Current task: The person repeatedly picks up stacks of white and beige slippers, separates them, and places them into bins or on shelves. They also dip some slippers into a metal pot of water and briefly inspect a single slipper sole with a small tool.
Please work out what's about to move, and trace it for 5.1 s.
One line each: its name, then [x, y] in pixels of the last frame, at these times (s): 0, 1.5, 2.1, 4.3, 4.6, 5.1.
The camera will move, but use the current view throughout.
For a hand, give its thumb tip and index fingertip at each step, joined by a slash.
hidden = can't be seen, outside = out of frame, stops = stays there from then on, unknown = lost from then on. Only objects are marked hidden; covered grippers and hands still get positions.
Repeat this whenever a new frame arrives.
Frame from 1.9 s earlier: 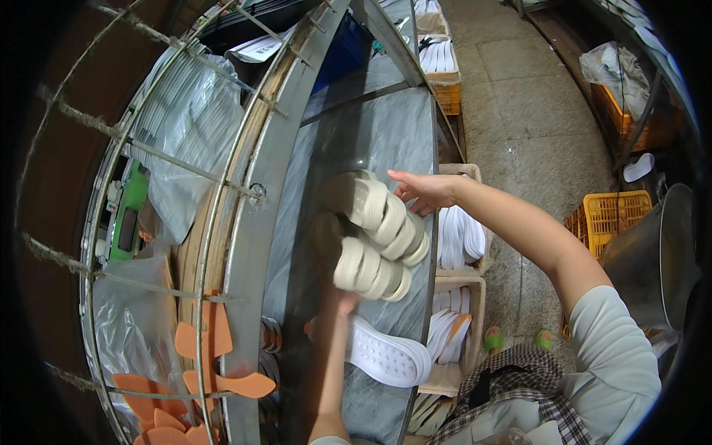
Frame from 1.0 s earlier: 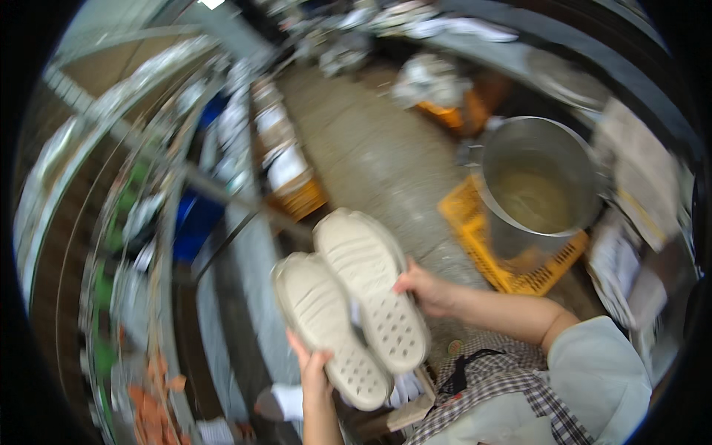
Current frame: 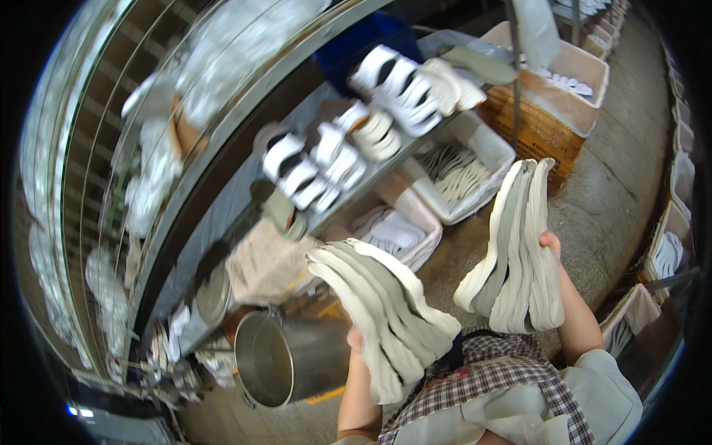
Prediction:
stack of beige and grey-green soles: [378, 317] [453, 156] [469, 186] stops
stack of beige and grey-green soles: [517, 250] [532, 192] [543, 239] [437, 162] [406, 141] [398, 153]
left hand: [361, 318]/[373, 288] [445, 156]/[423, 149] [460, 202]/[455, 179] [437, 156]/[423, 138] [406, 138]/[399, 121] [405, 148]/[390, 136]
right hand: [542, 240]/[507, 223] [543, 187]/[536, 185] [551, 229]/[544, 231] [486, 190]/[489, 182] stops

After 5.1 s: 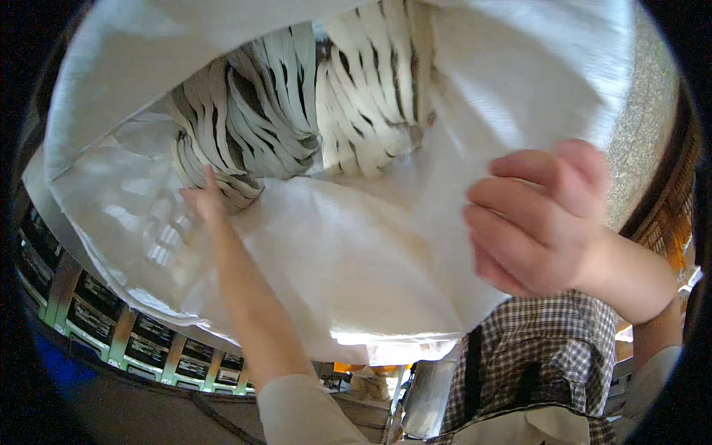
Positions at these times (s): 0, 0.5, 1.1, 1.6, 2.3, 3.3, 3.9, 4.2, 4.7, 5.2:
left hand: [212, 167]/[185, 186] [518, 374]/[478, 387] [571, 358]/[598, 322] [626, 288]/[642, 258] [626, 392]/[638, 379] unknown
right hand: [488, 236]/[492, 217] [595, 334]/[607, 316] [576, 359]/[575, 346] [595, 418]/[598, 410] [602, 427]/[599, 443] unknown

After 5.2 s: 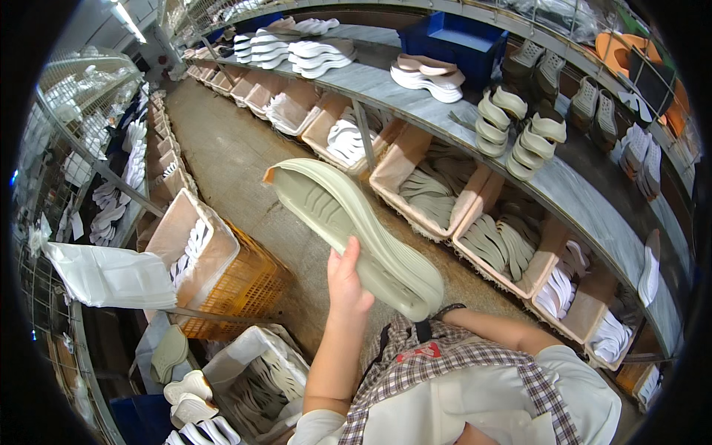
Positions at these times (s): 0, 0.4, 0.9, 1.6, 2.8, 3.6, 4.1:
grey-green sole with tan tread: [356, 236] [363, 236] [379, 246] [356, 234] [322, 275] [326, 276] [330, 275]
left hand: [351, 237]/[355, 224] [348, 242]/[361, 224] [355, 239]/[368, 231] [377, 242]/[340, 233] [316, 261]/[344, 234] [316, 265]/[354, 240] [318, 270]/[364, 241]
right hand: [428, 321]/[428, 320] [429, 321]/[430, 318] [424, 318]/[415, 317] [437, 309]/[426, 306] [470, 269]/[463, 265] [468, 268]/[456, 270] [469, 267]/[456, 271]

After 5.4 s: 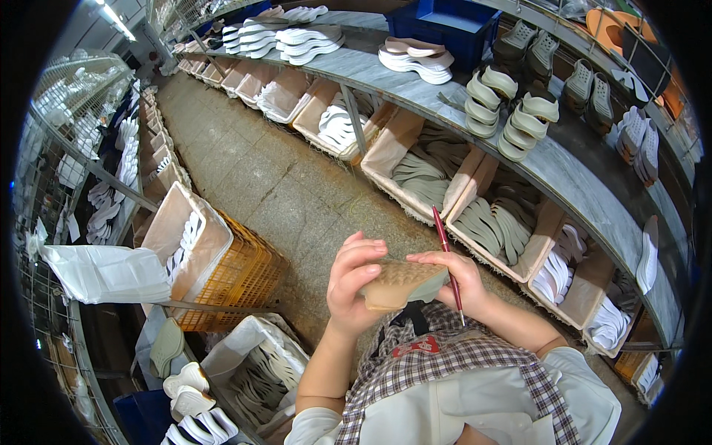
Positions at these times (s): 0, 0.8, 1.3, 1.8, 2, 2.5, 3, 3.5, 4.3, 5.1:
grey-green sole with tan tread: [403, 284] [418, 270] [423, 263] [429, 226] [431, 230] [427, 234] [422, 237] [308, 230] [296, 227] [381, 83]
thin red pen-like tool: [448, 261] [468, 228] [466, 219] [480, 192] [479, 194] [457, 189] [445, 194] [409, 301] hidden hidden
left hand: [408, 294]/[377, 267] [325, 201]/[342, 202] [319, 192]/[338, 198] [430, 282]/[407, 222] [437, 282]/[405, 216] [425, 254]/[395, 210] [406, 244]/[404, 224] [295, 267]/[338, 215] [279, 252]/[310, 225] [379, 87]/[374, 90]
right hand: [421, 289]/[421, 260] [427, 241]/[409, 214] [428, 230]/[411, 213] [442, 188]/[426, 178] [440, 186]/[426, 183] [424, 187]/[415, 193] [415, 189]/[402, 195] [403, 294]/[409, 292] [431, 276]/[435, 278] [449, 289]/[442, 285]

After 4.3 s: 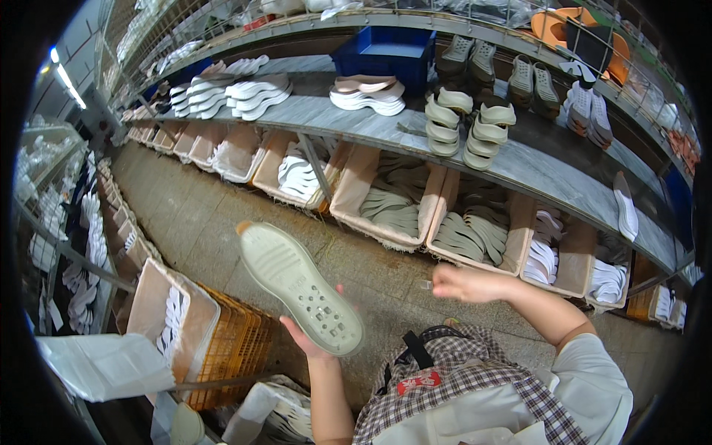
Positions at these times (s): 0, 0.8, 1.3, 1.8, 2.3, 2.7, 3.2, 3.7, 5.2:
grey-green sole with tan tread: [300, 287] [340, 125] [351, 116] stops
stack of white soles with orange tread: [600, 120] hidden hidden hidden hidden hidden [624, 165] [626, 293] [653, 338]
white sole with orange tread: hidden hidden hidden hidden hidden hidden hidden [562, 243] [563, 320]
left hand: [286, 316]/[310, 281] [338, 129]/[333, 133] [346, 165]/[338, 167] [390, 296]/[392, 309] [435, 319]/[428, 313] [519, 324]/[507, 319] [553, 295]/[541, 285] [582, 253]/[546, 246] [557, 311]/[562, 289]
right hand: [441, 298]/[443, 299] [452, 305]/[444, 303] [566, 147]/[563, 147] [601, 182]/[603, 182] [616, 168]/[616, 167] [599, 140]/[597, 140] [624, 182]/[616, 182] [609, 253]/[595, 220] [602, 271]/[577, 277]

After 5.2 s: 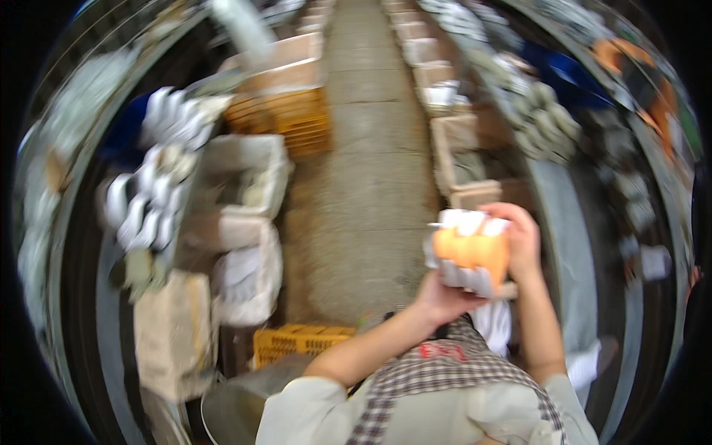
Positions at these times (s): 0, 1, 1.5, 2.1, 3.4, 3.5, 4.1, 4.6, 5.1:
stack of white soles with orange tread: [469, 251] [494, 241] [494, 221] [502, 223] [492, 189] [485, 196] [486, 248] [530, 240] [506, 247]
white sole with orange tread: [445, 250] [476, 233] [468, 207] [492, 212] [439, 172] [431, 182] [446, 244] [432, 221] [449, 212]
left hand: [452, 255]/[476, 256] [470, 238]/[496, 236] [466, 215]/[493, 219] [486, 212]/[487, 202] [473, 201]/[481, 190] [467, 198]/[473, 186] [469, 225]/[479, 216] [428, 213]/[464, 209] [466, 203]/[490, 209]
right hand: [511, 222]/[492, 221] [547, 242]/[538, 220] [549, 255]/[542, 227] [550, 240]/[528, 225] [504, 271]/[537, 220] [500, 274]/[533, 221] [526, 257]/[526, 227] [551, 260]/[532, 240] [524, 272]/[507, 251]

